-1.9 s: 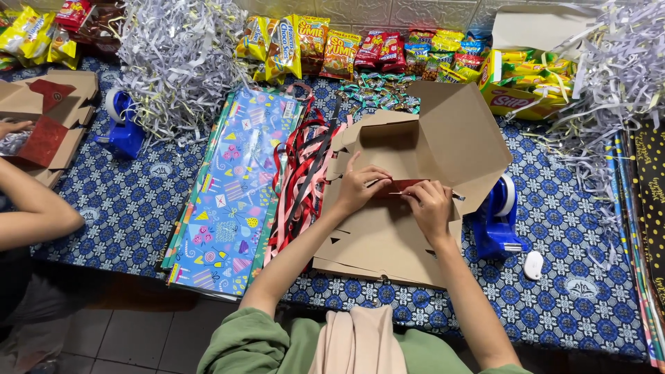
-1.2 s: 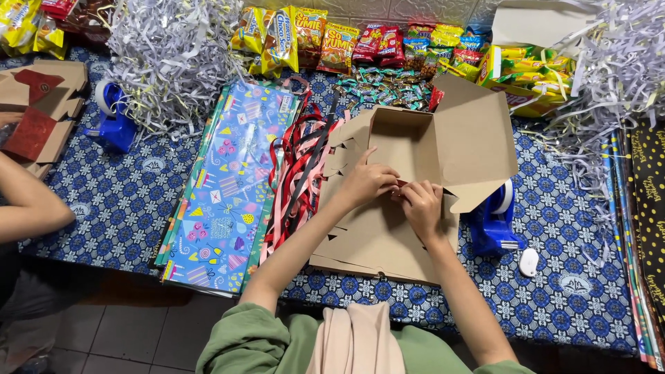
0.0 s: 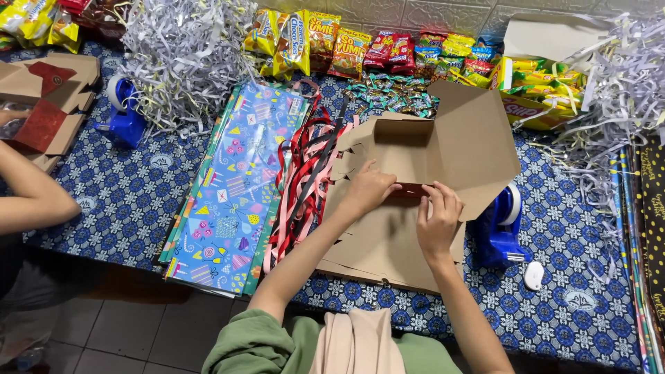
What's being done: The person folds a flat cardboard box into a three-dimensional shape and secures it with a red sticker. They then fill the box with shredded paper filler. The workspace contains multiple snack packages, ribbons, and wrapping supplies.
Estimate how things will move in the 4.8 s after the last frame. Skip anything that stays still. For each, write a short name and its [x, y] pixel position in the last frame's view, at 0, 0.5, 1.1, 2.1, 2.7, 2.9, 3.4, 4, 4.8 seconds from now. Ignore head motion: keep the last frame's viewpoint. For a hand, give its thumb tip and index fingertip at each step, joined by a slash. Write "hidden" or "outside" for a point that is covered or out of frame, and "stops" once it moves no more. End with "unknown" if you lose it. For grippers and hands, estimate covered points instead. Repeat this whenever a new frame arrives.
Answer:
left hand: [400, 187]/[390, 185] [399, 184]/[389, 184] [400, 184]/[389, 185] [399, 186]/[390, 185] [400, 189]/[391, 185] [399, 191]/[391, 185] [399, 192]/[392, 185] [403, 189]/[396, 187] [392, 173]/[394, 155]
right hand: [425, 196]/[424, 187] [446, 222]/[433, 200] [430, 200]/[424, 198] [425, 187]/[424, 189] [410, 189]/[408, 191] [412, 188]/[410, 191] [411, 187]/[416, 181] [420, 189]/[411, 179] [434, 191]/[435, 194]

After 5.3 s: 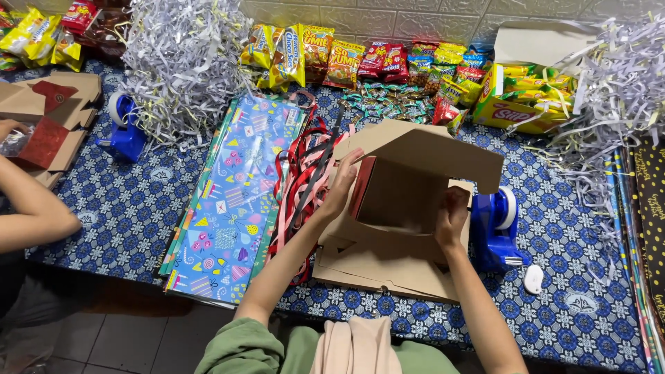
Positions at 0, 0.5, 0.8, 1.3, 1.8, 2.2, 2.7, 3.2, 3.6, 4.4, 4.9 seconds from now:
brown and red cardboard box: [405, 187] [400, 185] [396, 185] [393, 181] [396, 182] [400, 181] [399, 183] [398, 185] stops
left hand: [356, 168]/[364, 153] [372, 168]/[373, 149] [364, 165]/[364, 166] [350, 159]/[352, 168] [358, 152]/[365, 163] [367, 154]/[363, 151] [365, 160]/[334, 148] [366, 161]/[335, 144] [386, 171]/[386, 159] [388, 168]/[388, 168] [388, 168]/[388, 168]
right hand: [443, 205]/[446, 192] [441, 200]/[445, 192] [433, 198]/[440, 175] [424, 163]/[428, 157] [433, 167]/[440, 162] [439, 165]/[449, 169] [435, 165]/[466, 169] [427, 170]/[413, 167] [409, 178]/[410, 166] [413, 174]/[409, 172] [426, 176]/[412, 171]

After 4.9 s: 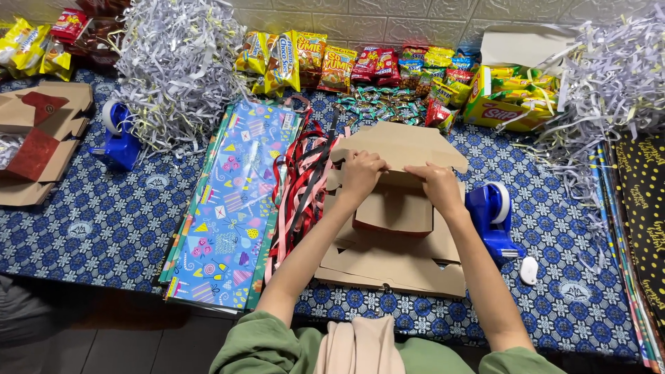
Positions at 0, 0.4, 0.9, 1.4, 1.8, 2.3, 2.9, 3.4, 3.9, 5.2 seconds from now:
brown and red cardboard box: [395, 188] [395, 189] [394, 188] [394, 184] [396, 184] [400, 183] [401, 181] stops
handful of shredded paper: hidden hidden hidden hidden hidden hidden hidden hidden [603, 113] outside
right hand: [422, 175]/[408, 171] [423, 176]/[404, 168] [409, 174]/[396, 168] [399, 172]/[397, 168] [403, 172]/[398, 165] [437, 191]/[438, 172] [460, 165]/[473, 147] [540, 145]/[572, 116] [579, 139]/[575, 133] outside

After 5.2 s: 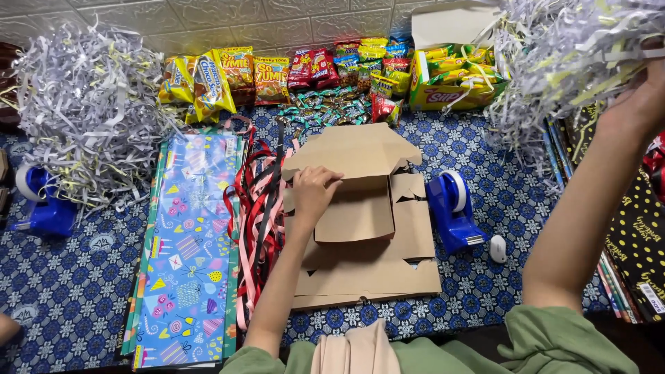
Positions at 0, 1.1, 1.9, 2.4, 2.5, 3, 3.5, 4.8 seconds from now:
brown and red cardboard box: [354, 192] [305, 228] stops
handful of shredded paper: [608, 52] [338, 137] [334, 149] [345, 176] [351, 184] [362, 164] [366, 159] [350, 166]
left hand: [341, 181]/[339, 176] [370, 176]/[366, 144] [350, 169]/[351, 157] [345, 189]/[350, 182] [328, 182]/[344, 175] [361, 180]/[340, 137] [363, 188]/[338, 131] [371, 189]/[366, 161]
right hand: [648, 50]/[648, 45] [359, 169]/[363, 172] [345, 204]/[328, 196] [344, 211]/[321, 167] [343, 213]/[328, 160] [348, 196]/[351, 133] [381, 167]/[378, 146] [347, 170]/[353, 152]

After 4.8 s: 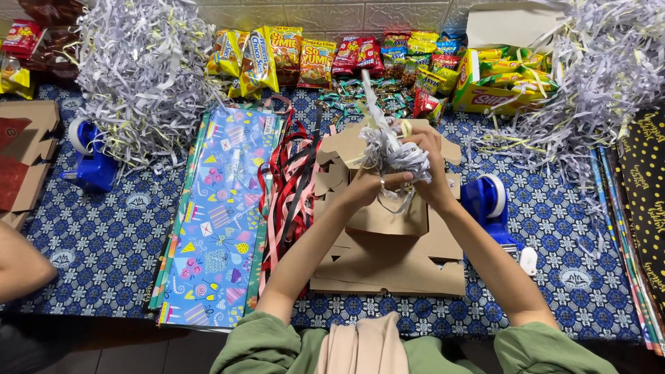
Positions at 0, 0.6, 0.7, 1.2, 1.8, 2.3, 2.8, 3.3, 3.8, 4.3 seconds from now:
handful of shredded paper: [395, 156] [380, 153] [380, 154] [393, 157] [415, 173] [411, 165] [388, 193] [385, 207] stops
left hand: [413, 182]/[410, 153] [371, 172]/[380, 176] [369, 175]/[376, 178] [384, 180]/[392, 174] [406, 160]/[408, 156] [394, 193]/[408, 149] [403, 210]/[400, 157] [399, 202]/[395, 163] [388, 207]/[385, 196] [378, 208]/[381, 193]
right hand: [392, 159]/[402, 142] [395, 178]/[410, 131] [399, 174]/[413, 131] [397, 152]/[384, 152] [415, 179]/[402, 167] [398, 177]/[398, 165] [396, 206]/[385, 180] [400, 225]/[374, 193] [397, 205]/[393, 188] [393, 209]/[391, 178]

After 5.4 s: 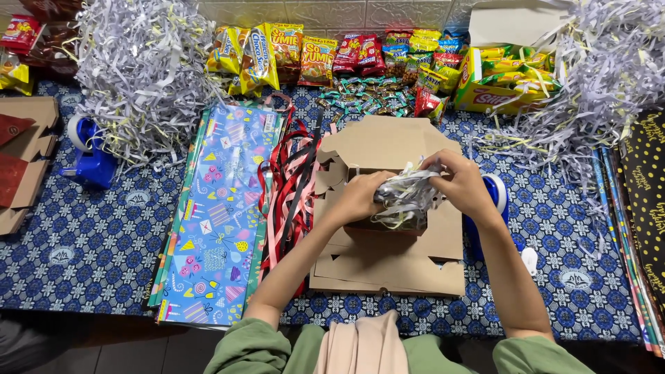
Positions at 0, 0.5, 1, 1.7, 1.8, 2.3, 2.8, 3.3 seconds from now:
handful of shredded paper: [403, 197] [392, 205] [409, 192] [412, 195] [413, 194] [404, 202] [413, 195] [419, 186]
left hand: [386, 207]/[396, 180] [410, 203]/[417, 158] [392, 199]/[399, 170] [382, 210]/[403, 169] [392, 217]/[400, 156] [407, 194]/[413, 173] [400, 205]/[401, 174] [378, 212]/[389, 194]
right hand: [434, 178]/[421, 168] [413, 190]/[402, 183] [437, 175]/[430, 166] [449, 178]/[426, 164] [441, 178]/[428, 165] [415, 183]/[412, 172] [435, 182]/[426, 167] [460, 165]/[463, 154]

